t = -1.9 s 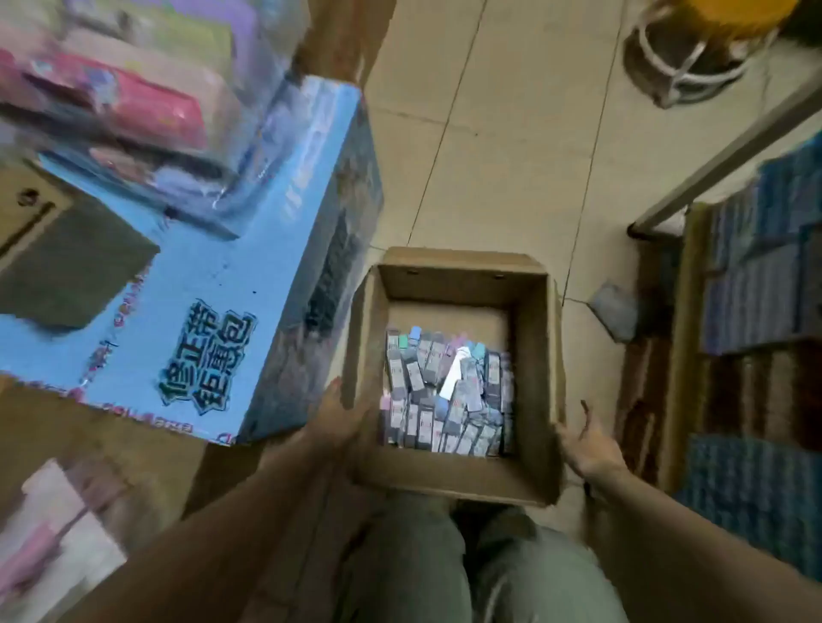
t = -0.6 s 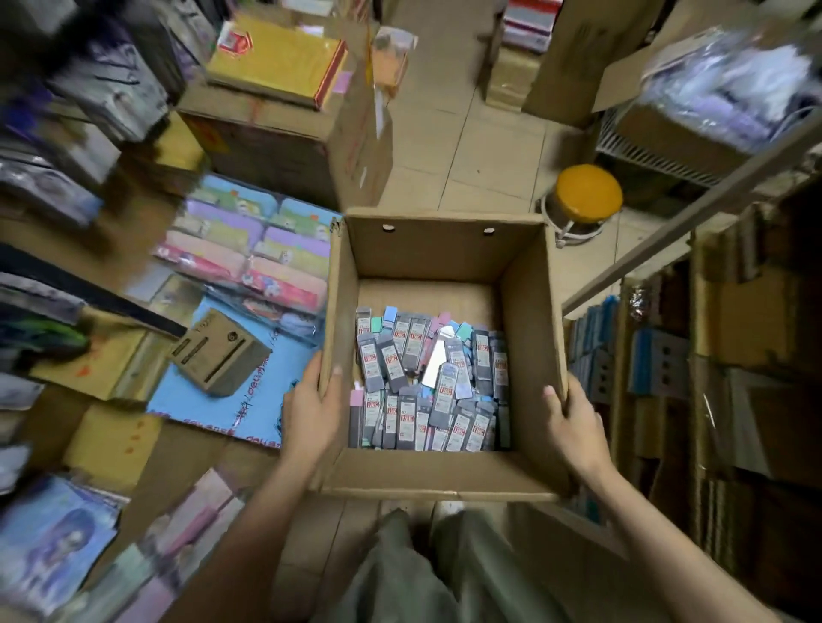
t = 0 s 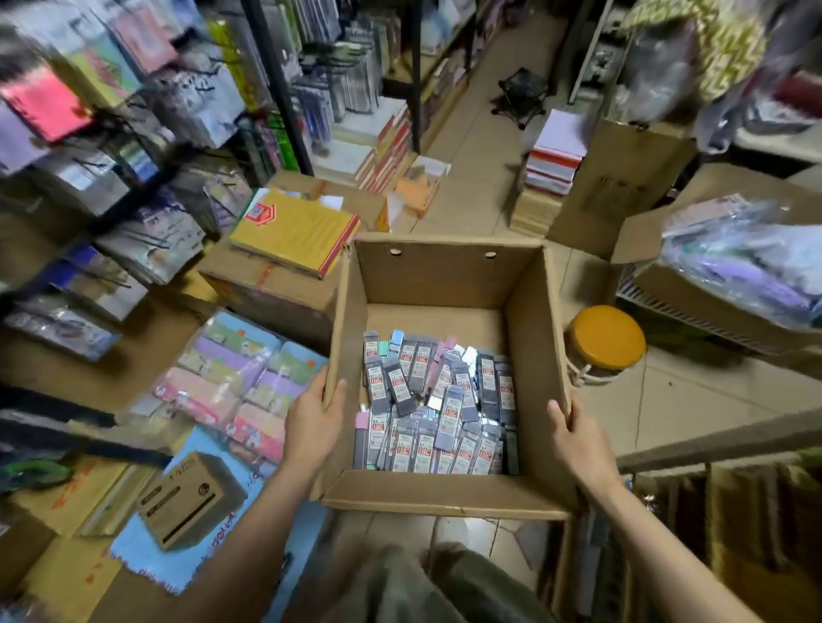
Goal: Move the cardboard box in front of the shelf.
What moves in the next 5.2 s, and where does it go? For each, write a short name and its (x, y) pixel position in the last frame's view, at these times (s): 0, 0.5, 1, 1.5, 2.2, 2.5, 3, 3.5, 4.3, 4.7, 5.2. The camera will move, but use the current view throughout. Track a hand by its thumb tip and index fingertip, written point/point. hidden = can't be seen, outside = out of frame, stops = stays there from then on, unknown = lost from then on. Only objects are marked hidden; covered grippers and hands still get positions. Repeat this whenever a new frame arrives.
open cardboard box: (446, 376) (489, 215) (522, 111) (512, 54) outside outside outside outside outside (528, 1) (504, 46)
left hand: (342, 380)/(338, 368) (412, 204)/(405, 202) (467, 93)/(457, 102) (465, 37)/(459, 45) outside outside outside outside outside outside (533, 36)/(531, 45)
right hand: (549, 401)/(551, 387) (570, 222)/(570, 221) (589, 110)/(589, 112) (568, 48)/(568, 51) outside outside outside outside outside outside (490, 22)/(484, 26)

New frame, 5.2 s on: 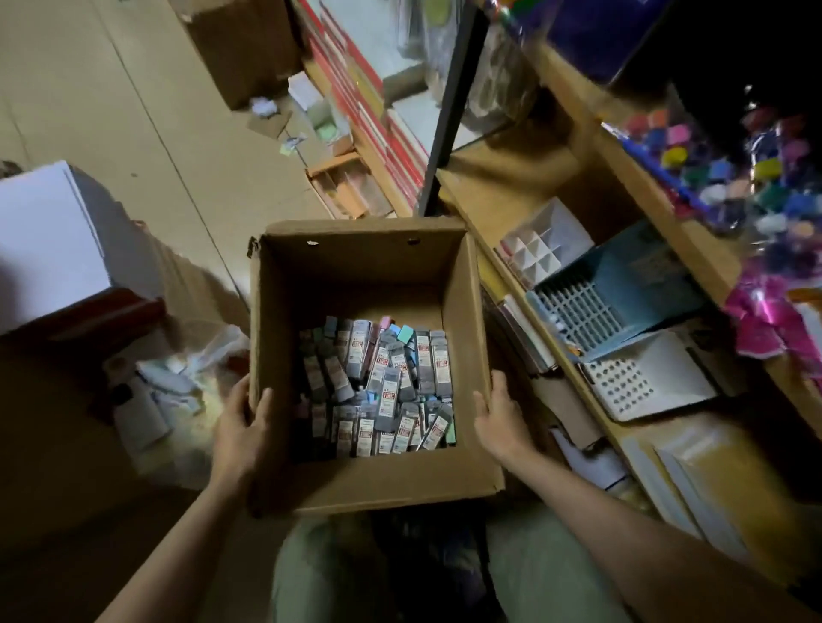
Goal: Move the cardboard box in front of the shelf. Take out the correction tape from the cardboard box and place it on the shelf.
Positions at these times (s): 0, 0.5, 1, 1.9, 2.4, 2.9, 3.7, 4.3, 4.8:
open cardboard box: (372, 369) (395, 385) (406, 376) (430, 407) stops
slim pink case: (383, 334) (383, 334) (383, 334) (383, 334) (383, 334) (383, 334) (383, 334) (383, 334) (439, 363)
gray cases with white labels: hidden hidden hidden hidden (435, 418) (430, 397) (425, 393) (411, 389) (414, 387)
left hand: (270, 391)/(265, 375) (333, 401)/(327, 390) (357, 386)/(351, 376) (410, 407)/(412, 397) (426, 405)/(423, 401) (430, 398)/(432, 394) (422, 390)/(421, 382) (409, 384)/(407, 375) (412, 382)/(411, 375)
right hand: (476, 393)/(483, 377) (460, 391)/(468, 374) (465, 395)/(474, 381) (463, 404)/(463, 391) (431, 420)/(438, 399) (439, 390)/(438, 387) (432, 389)/(433, 379) (434, 364)/(437, 360) (444, 351)/(443, 348)

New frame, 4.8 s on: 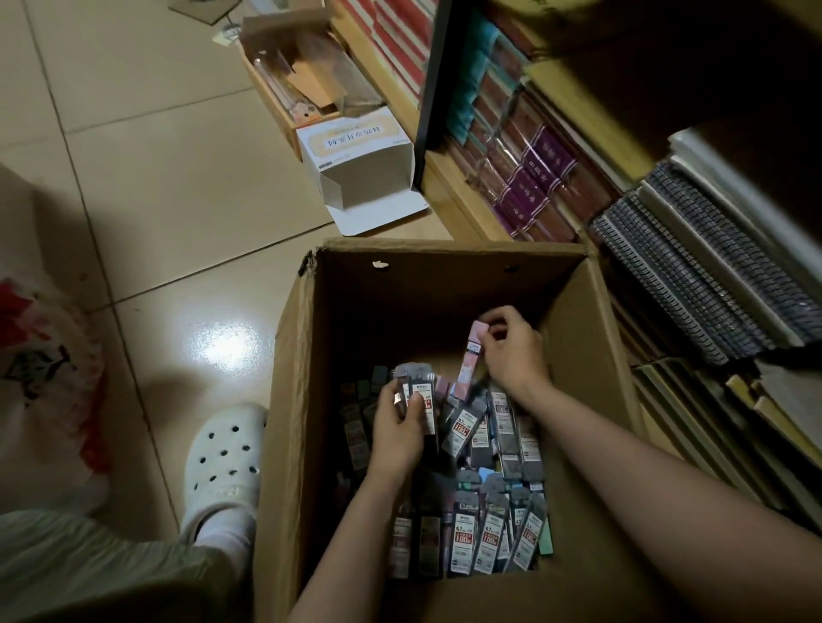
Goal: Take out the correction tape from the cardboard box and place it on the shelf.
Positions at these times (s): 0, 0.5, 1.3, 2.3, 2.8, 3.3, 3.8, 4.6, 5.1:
slim pink case: (470, 360) (703, 283) hidden outside outside outside outside stops
gray cases with white labels: (419, 406) (620, 288) outside outside outside outside outside outside outside
left hand: (416, 395)/(413, 379) (634, 253)/(649, 219) outside outside outside outside outside outside outside
right hand: (482, 330)/(481, 321) outside unknown

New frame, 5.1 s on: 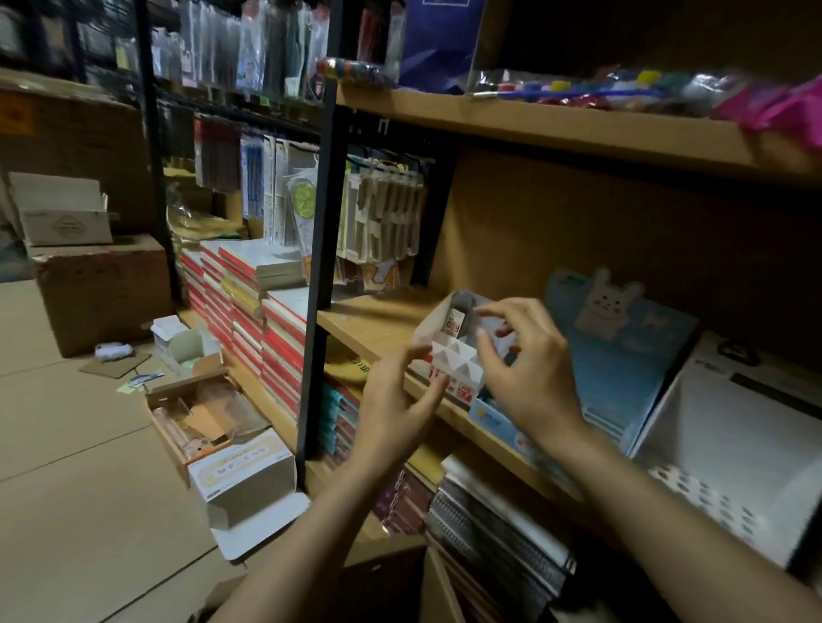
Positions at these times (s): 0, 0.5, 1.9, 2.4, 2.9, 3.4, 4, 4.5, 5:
gray case with white label: hidden hidden outside outside outside outside outside (541, 546) (554, 334)
slim mint green case: hidden hidden hidden outside outside outside outside (497, 541) (458, 379)
gray case with white label: hidden hidden outside outside outside outside (365, 610) (467, 508) (433, 368)
left hand: (448, 376)/(439, 346) outside outside outside outside outside (368, 608)/(371, 586) (483, 532)/(482, 489) (451, 382)/(450, 352)
right hand: (481, 329)/(477, 308) outside outside outside outside outside (387, 589)/(395, 554) (504, 478)/(506, 456) (540, 294)/(546, 280)

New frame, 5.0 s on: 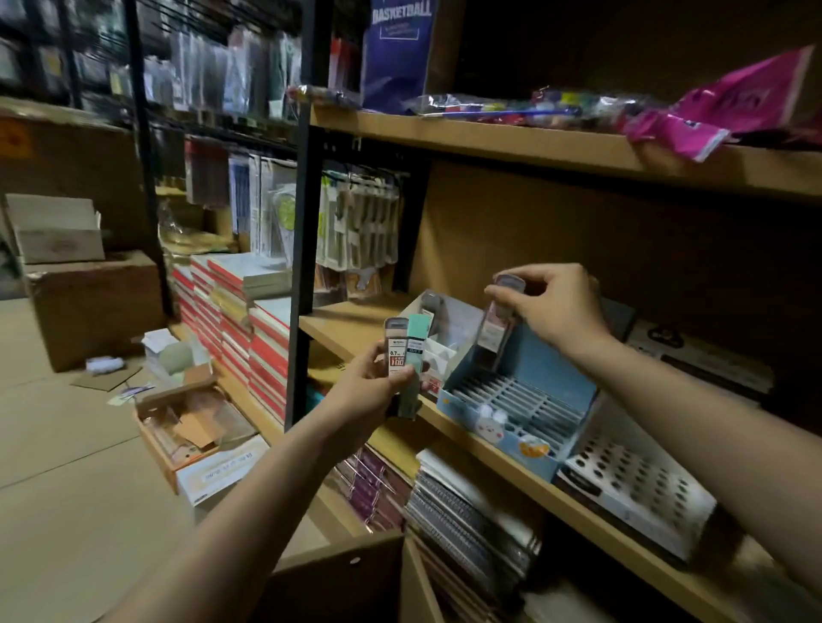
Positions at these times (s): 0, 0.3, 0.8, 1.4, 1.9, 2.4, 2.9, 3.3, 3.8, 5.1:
gray case with white label: (497, 321) (430, 294) (422, 317) (424, 317) (424, 317) (424, 317) (424, 317) (424, 317) hidden hidden
slim mint green case: (414, 364) (381, 354) (386, 356) (507, 334) (535, 350) (525, 355) (528, 362) stops
gray case with white label: (396, 357) (368, 348) (375, 352) (453, 358) (460, 387) (459, 387) (445, 368) (456, 303) (424, 300) (426, 319)
left hand: (411, 370)/(412, 343) (380, 358)/(381, 337) (388, 358)/(387, 338) (456, 351)/(463, 341) (458, 379)/(464, 361) (456, 378)/(465, 366) (445, 365)/(449, 358) (422, 336)/(415, 321) (428, 368)/(423, 336) outside
right hand: (487, 287)/(494, 275) (435, 269)/(437, 261) (421, 305)/(424, 290) (516, 312)/(525, 289) (536, 332)/(550, 318) (531, 342)/(539, 327) (498, 319)/(507, 300) (461, 282)/(467, 267) (426, 283)/(434, 272) outside

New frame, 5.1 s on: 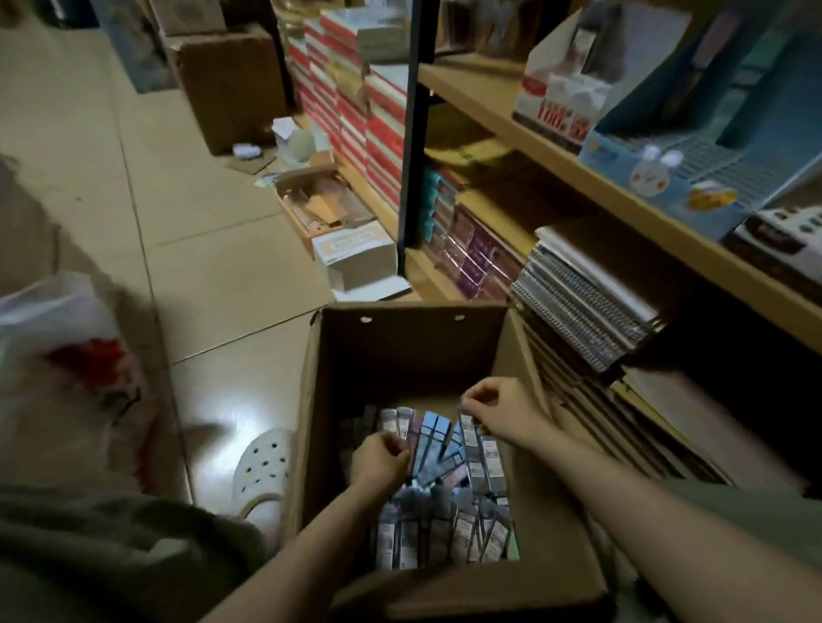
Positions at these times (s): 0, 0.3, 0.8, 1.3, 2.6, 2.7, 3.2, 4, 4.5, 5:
slim pink case: (414, 437) (414, 437) (414, 437) hidden (445, 413) (462, 388) (627, 237) (787, 14) (726, 58) (721, 68)
slim light blue case: (425, 441) (425, 441) (425, 441) (447, 431) (398, 400) (406, 373) (546, 201) (599, 89) (585, 99) (584, 100)
gray case with white label: hidden (390, 421) (391, 426) hidden (416, 403) (426, 378) (580, 225) (631, 103) (614, 114) (612, 116)
left hand: (408, 451)/(408, 451) (414, 438)/(399, 421) (395, 442)/(398, 422) (433, 416)/(433, 400) (417, 408)/(414, 406) (429, 382)/(427, 380) (577, 223)/(578, 219) (632, 93)/(635, 82) (618, 99)/(615, 92) (617, 103)/(614, 103)
right hand: (461, 401)/(462, 403) (443, 452)/(444, 439) (440, 460)/(438, 450) (432, 435)/(427, 423) (447, 401)/(453, 384) (465, 376)/(469, 355) (634, 210)/(674, 174) outside (741, 27)/(779, 13) (754, 26)/(774, 20)

